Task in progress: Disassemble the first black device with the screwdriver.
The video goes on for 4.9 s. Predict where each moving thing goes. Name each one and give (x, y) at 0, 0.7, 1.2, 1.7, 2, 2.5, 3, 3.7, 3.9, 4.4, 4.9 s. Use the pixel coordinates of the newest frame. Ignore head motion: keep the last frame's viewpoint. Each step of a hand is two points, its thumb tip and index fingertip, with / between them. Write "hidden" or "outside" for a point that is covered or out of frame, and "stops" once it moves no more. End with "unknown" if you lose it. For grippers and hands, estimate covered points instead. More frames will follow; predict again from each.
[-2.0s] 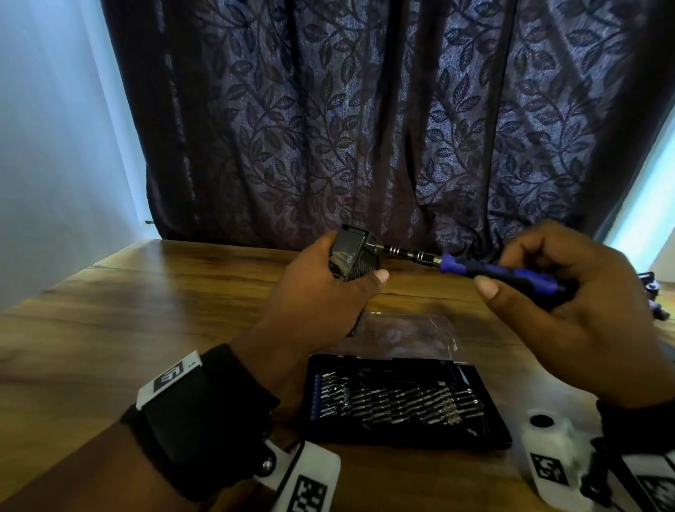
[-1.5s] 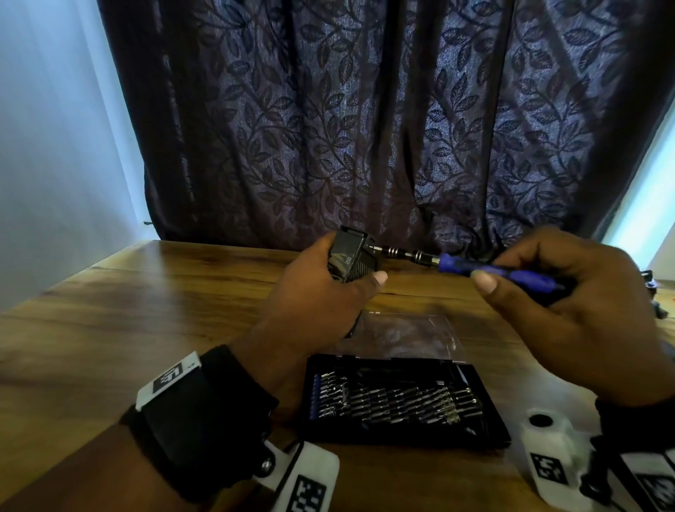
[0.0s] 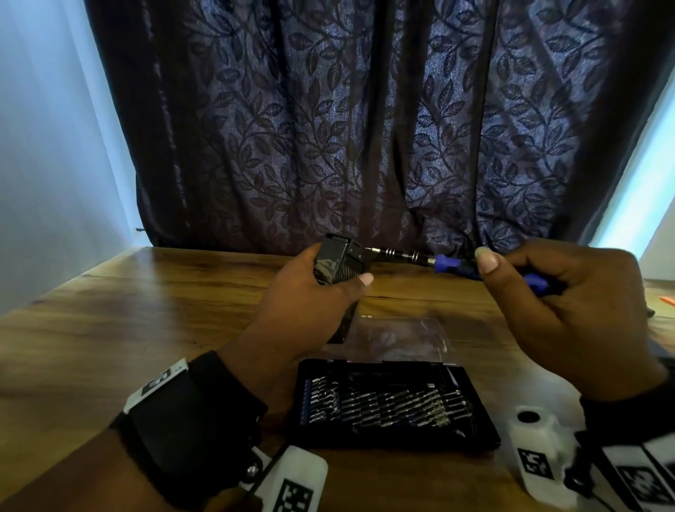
right hand: (486, 252)/(493, 291) (483, 256)/(488, 289) (482, 256)/(487, 285) (480, 258)/(487, 288) (478, 260)/(486, 289) (479, 258)/(486, 288) (462, 278)/(487, 268) (471, 267)/(481, 293) (462, 280)/(480, 281) (464, 281)/(483, 282) (462, 285)/(483, 290)

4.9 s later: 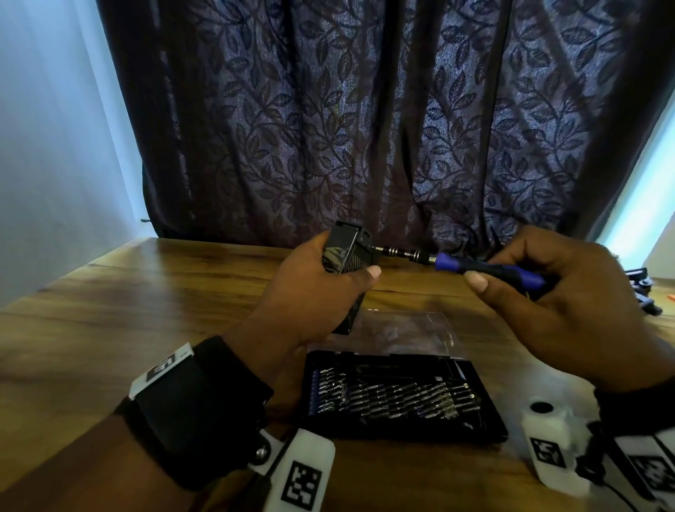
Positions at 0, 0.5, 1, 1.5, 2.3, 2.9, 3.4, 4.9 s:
blue and black screwdriver: (466, 266) (466, 267) (469, 268) (468, 269) (464, 271) (478, 266) (479, 281) (490, 280)
black device with striped panel: (347, 263) (349, 265) (351, 267) (353, 268) (357, 272) (348, 275) (335, 230) (335, 230)
left hand: (381, 263)/(370, 247) (384, 264)/(372, 249) (385, 265)/(373, 251) (386, 270)/(375, 253) (392, 273)/(376, 251) (370, 289)/(364, 267) (337, 226)/(354, 222) (327, 211)/(352, 220)
right hand: (475, 277)/(495, 283) (481, 265)/(495, 292) (492, 252)/(498, 293) (481, 265)/(486, 283) (469, 268)/(485, 283) (482, 273)/(497, 272) (496, 267)/(495, 265) (514, 263)/(512, 264)

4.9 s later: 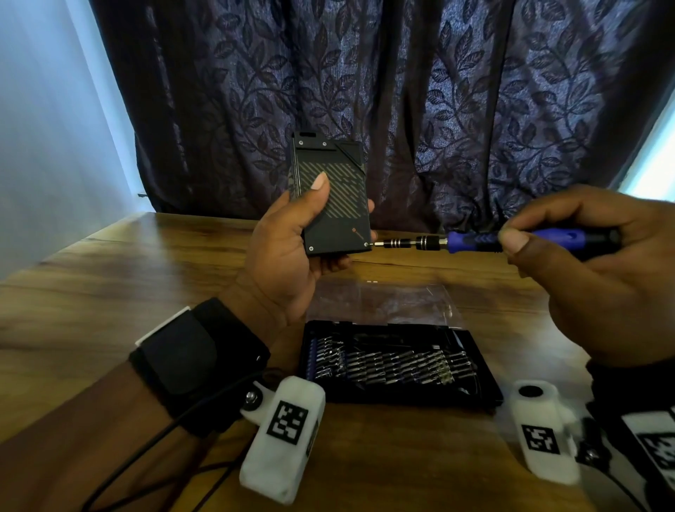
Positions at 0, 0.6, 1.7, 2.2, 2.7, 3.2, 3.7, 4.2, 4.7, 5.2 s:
blue and black screwdriver: (489, 242) (468, 251) (460, 249) (460, 248) (461, 251) (461, 250) (464, 249) (461, 251) stops
left hand: (322, 175)/(349, 187) (330, 187)/(342, 191) (323, 183)/(340, 188) (326, 182)/(342, 190) (325, 180)/(342, 188) (326, 179)/(340, 186) (330, 180)/(349, 191) (329, 181)/(346, 191) (331, 182)/(346, 193) (316, 174)/(347, 193)
right hand: (515, 223)/(513, 225) (475, 254)/(503, 234) (485, 226)/(494, 261) (478, 244)/(492, 243) (478, 236)/(498, 272) (487, 225)/(494, 271) (489, 220)/(497, 254) (484, 230)/(484, 241) (474, 251)/(484, 236) (477, 236)/(473, 230)

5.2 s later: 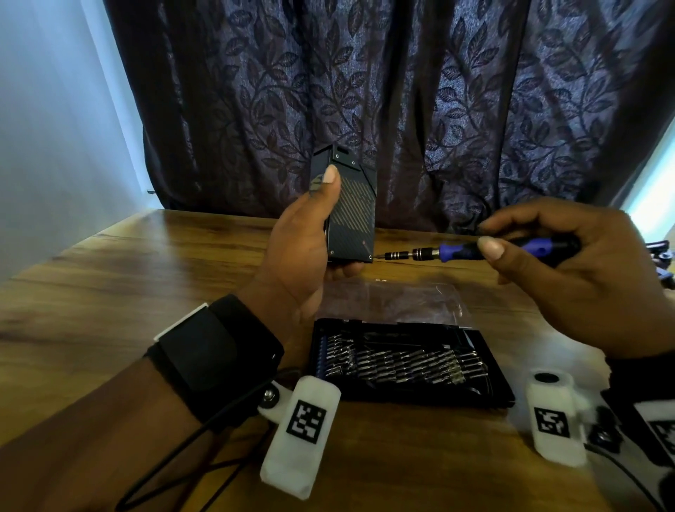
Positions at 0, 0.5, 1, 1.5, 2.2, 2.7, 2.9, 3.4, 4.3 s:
left hand: (330, 171)/(359, 191) (344, 178)/(358, 182) (345, 179)/(361, 182) (347, 181)/(364, 181) (350, 182)/(358, 175) (346, 184)/(358, 178) (350, 186)/(363, 182) (349, 186)/(359, 182) (347, 182)/(357, 175)
right hand: (494, 234)/(489, 228) (509, 230)/(502, 235) (505, 233)/(498, 237) (504, 231)/(497, 240) (485, 252)/(489, 246) (496, 232)/(511, 266) (495, 250)/(508, 246) (496, 238)/(510, 271) (486, 255)/(500, 250)

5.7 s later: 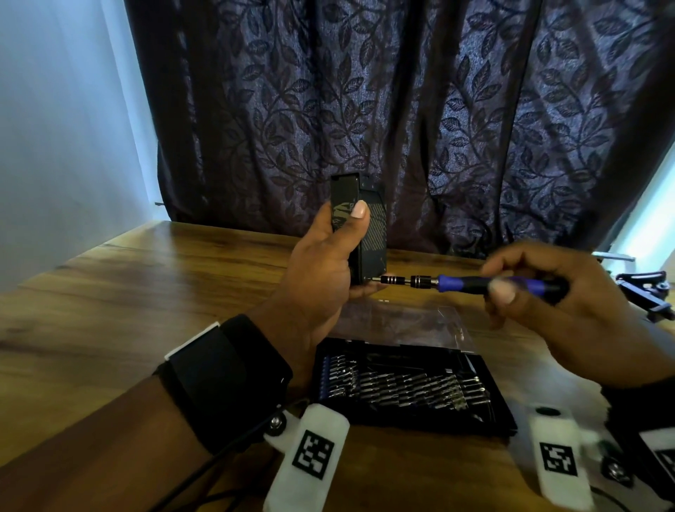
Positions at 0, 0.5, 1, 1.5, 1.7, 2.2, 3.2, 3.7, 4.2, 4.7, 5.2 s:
blue and black screwdriver: (468, 285) (471, 285) (469, 289) (466, 287) (468, 288) (466, 289) (448, 314) (474, 278) (465, 283) (465, 283) (459, 285)
black device with striped panel: (362, 228) (364, 234) (366, 236) (364, 238) (363, 239) (362, 234) (361, 241) (299, 266) (249, 250) (230, 262) (225, 263)
left hand: (358, 206)/(364, 197) (364, 210)/(375, 204) (370, 214)/(376, 206) (366, 214)/(375, 207) (365, 213)/(376, 210) (363, 210)/(375, 205) (379, 228)/(373, 217) (325, 255)/(319, 254) (261, 268)/(221, 219) (247, 278)/(208, 242) (245, 282)/(201, 247)
right hand: (504, 275)/(489, 288) (496, 280)/(507, 292) (503, 269)/(499, 308) (484, 282)/(499, 288) (490, 266)/(497, 294) (488, 281)/(493, 311) (468, 305)/(465, 322) (492, 276)/(488, 298) (487, 279)/(479, 305) (506, 281)/(467, 303) (483, 279)/(469, 304)

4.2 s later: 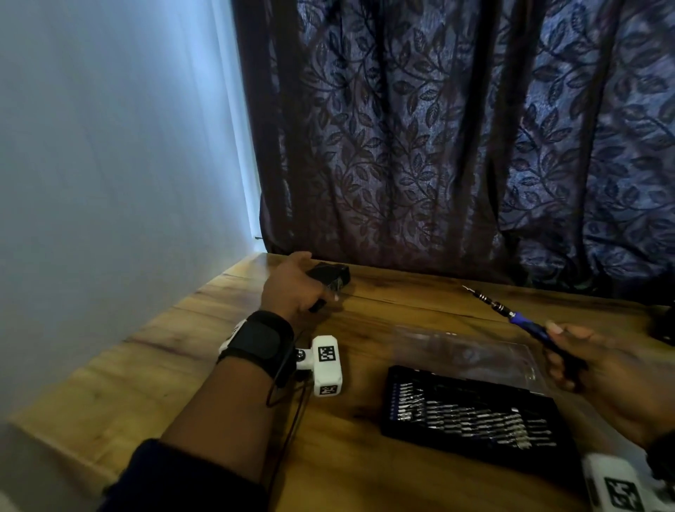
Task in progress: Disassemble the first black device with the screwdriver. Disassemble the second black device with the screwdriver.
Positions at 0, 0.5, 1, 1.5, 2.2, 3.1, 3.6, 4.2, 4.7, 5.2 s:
blue and black screwdriver: (528, 326) (526, 328) (523, 328) (583, 324) outside (626, 298) (503, 290) (538, 285) stops
black device with striped panel: (329, 280) (313, 289) (309, 290) (305, 293) (299, 296) stops
plain black box device: outside outside outside outside outside (576, 315) (445, 285) (440, 282) (442, 286) (442, 287)
left hand: (340, 300)/(309, 257) (329, 307)/(298, 275) (326, 310)/(292, 279) (413, 281)/(376, 255) (628, 337)/(593, 322) (568, 298)/(594, 323) (425, 243)/(465, 275) (428, 237)/(455, 265) (426, 241)/(457, 271) (427, 241)/(457, 272)
right hand: (550, 325)/(544, 348) (563, 332)/(533, 344) (546, 325)/(535, 346) (558, 341)/(567, 347) outside (551, 322)/(606, 329) (525, 295)/(524, 295) (552, 292)/(553, 281) (549, 294)/(549, 287) (552, 295)/(553, 289)

